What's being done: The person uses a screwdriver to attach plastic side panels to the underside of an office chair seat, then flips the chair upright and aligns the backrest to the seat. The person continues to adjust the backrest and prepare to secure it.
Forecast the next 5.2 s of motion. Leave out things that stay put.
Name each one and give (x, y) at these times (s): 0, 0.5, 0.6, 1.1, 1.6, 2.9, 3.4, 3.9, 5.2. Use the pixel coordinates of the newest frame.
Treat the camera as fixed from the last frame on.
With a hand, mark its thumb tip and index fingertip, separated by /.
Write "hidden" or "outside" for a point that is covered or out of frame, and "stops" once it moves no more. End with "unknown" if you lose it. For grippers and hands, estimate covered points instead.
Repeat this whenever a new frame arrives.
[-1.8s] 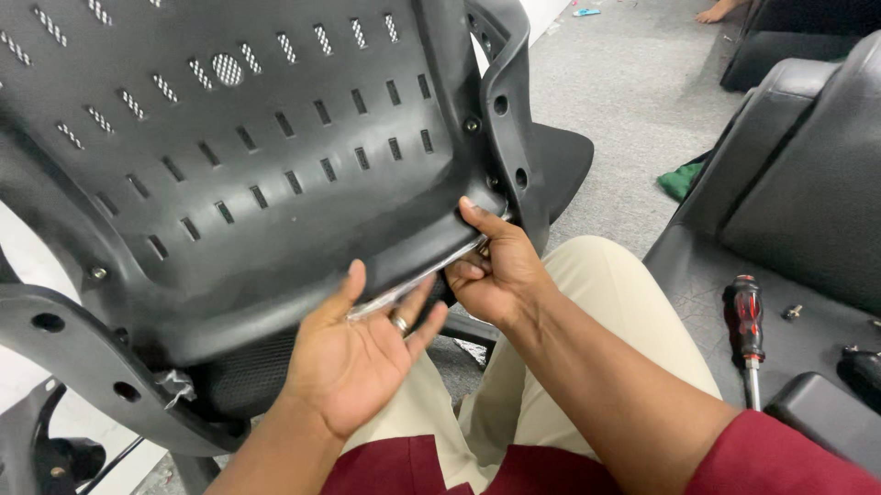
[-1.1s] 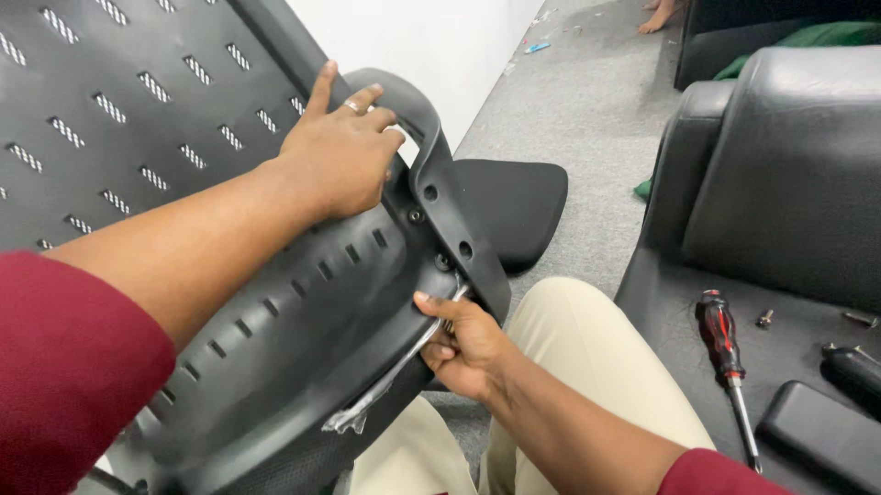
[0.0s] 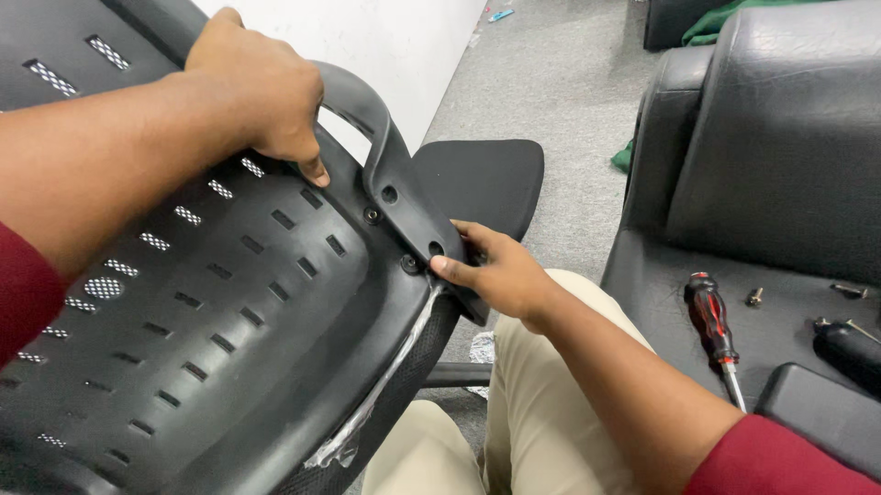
black perforated chair backrest: (165, 282) (162, 277) (158, 281) (163, 300) (165, 289) (136, 290) (141, 287) (151, 286) (140, 300)
black plastic chair armrest: (396, 203) (390, 210) (388, 214) (401, 229) (402, 244) (389, 242) (392, 233) (401, 228) (404, 251)
left hand: (312, 188)/(283, 127) (327, 170)/(297, 99) (331, 171)/(298, 102) (349, 172)/(314, 106) (341, 166)/(316, 124) (295, 418)/(344, 435) (264, 423)/(332, 396) (269, 419)/(340, 395) (409, 263)/(378, 252)
right hand: (433, 257)/(446, 228) (429, 273)/(438, 231) (427, 276)/(439, 233) (430, 265)/(429, 227) (426, 252)/(410, 247) (411, 240)/(397, 249) (420, 227)/(404, 244) (426, 222)/(410, 245) (437, 242)/(410, 235)

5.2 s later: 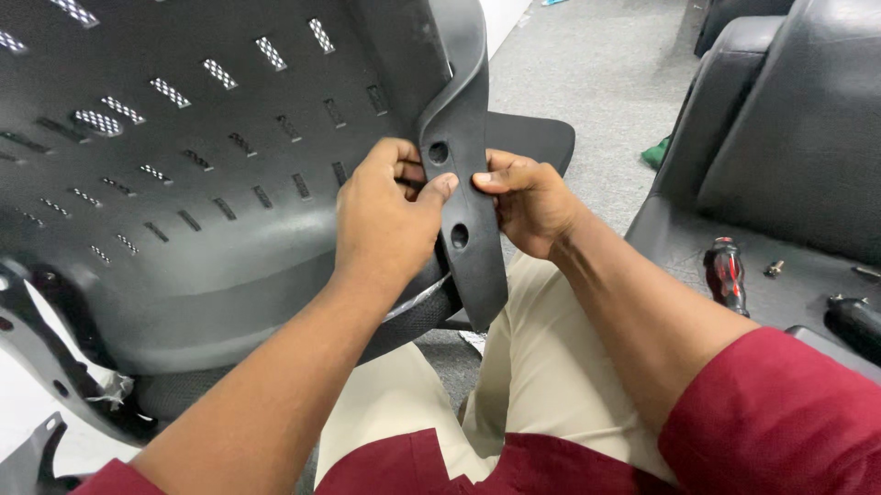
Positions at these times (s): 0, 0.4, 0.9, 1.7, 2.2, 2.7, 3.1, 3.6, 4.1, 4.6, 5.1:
black perforated chair backrest: (193, 158) (200, 185) (202, 204) (236, 196) (240, 190) (224, 198) (222, 211) (236, 215) (227, 213) (240, 195) (231, 183)
black plastic chair armrest: (454, 162) (448, 186) (455, 193) (460, 191) (462, 186) (461, 174) (472, 170) (467, 179) (471, 180) (472, 172) (465, 158)
left hand: (453, 182)/(425, 168) (451, 211)/(421, 189) (448, 219)/(404, 196) (259, 338)/(260, 346) (217, 252)/(243, 249) (259, 292)/(285, 269) (291, 291)/(326, 274) (333, 285)/(346, 254) (356, 304)/(361, 267) (354, 273)/(360, 258) (390, 273)/(399, 282)
right hand: (482, 172)/(454, 165) (489, 118)/(431, 152) (516, 132)/(443, 171) (486, 156)/(445, 165) (488, 154)/(454, 174) (500, 127)/(444, 147) (488, 118)/(446, 137) (499, 120)/(434, 149) (475, 142)/(432, 144) (475, 135)/(428, 141) (472, 116)/(423, 128)

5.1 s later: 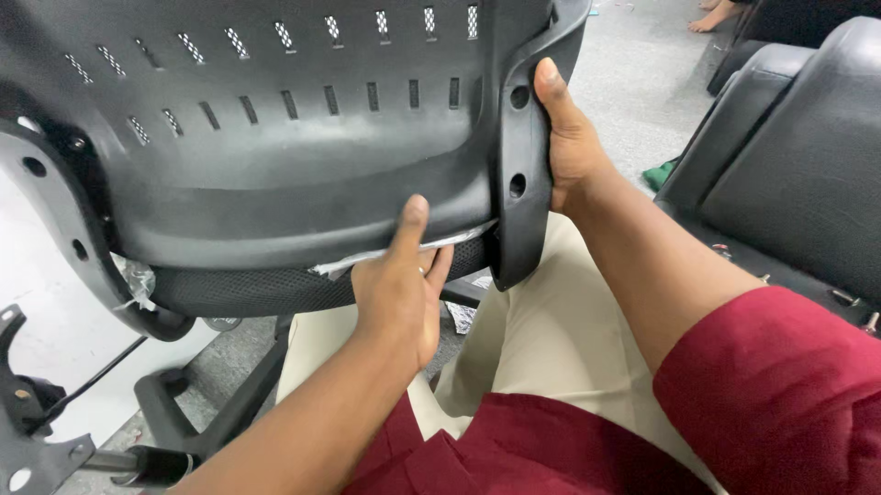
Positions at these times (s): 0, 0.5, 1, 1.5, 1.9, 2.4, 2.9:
black perforated chair backrest: (292, 80) (253, 37) (261, 5) outside outside outside outside
black plastic chair armrest: (524, 113) (517, 109) (515, 111) (510, 122) (536, 130) (554, 58) (557, 68)
left hand: (429, 212)/(430, 227) (492, 218)/(474, 254) (423, 226)/(441, 255) (339, 228)/(337, 259) (265, 231)/(336, 269) (262, 236)/(350, 244) (323, 264)/(347, 290)
right hand: (550, 66)/(486, 77) (540, 64)/(483, 80) (548, 60)/(496, 87) (540, 59)/(478, 87) (581, 60)/(499, 92) outside/(514, 32) outside/(524, 62)

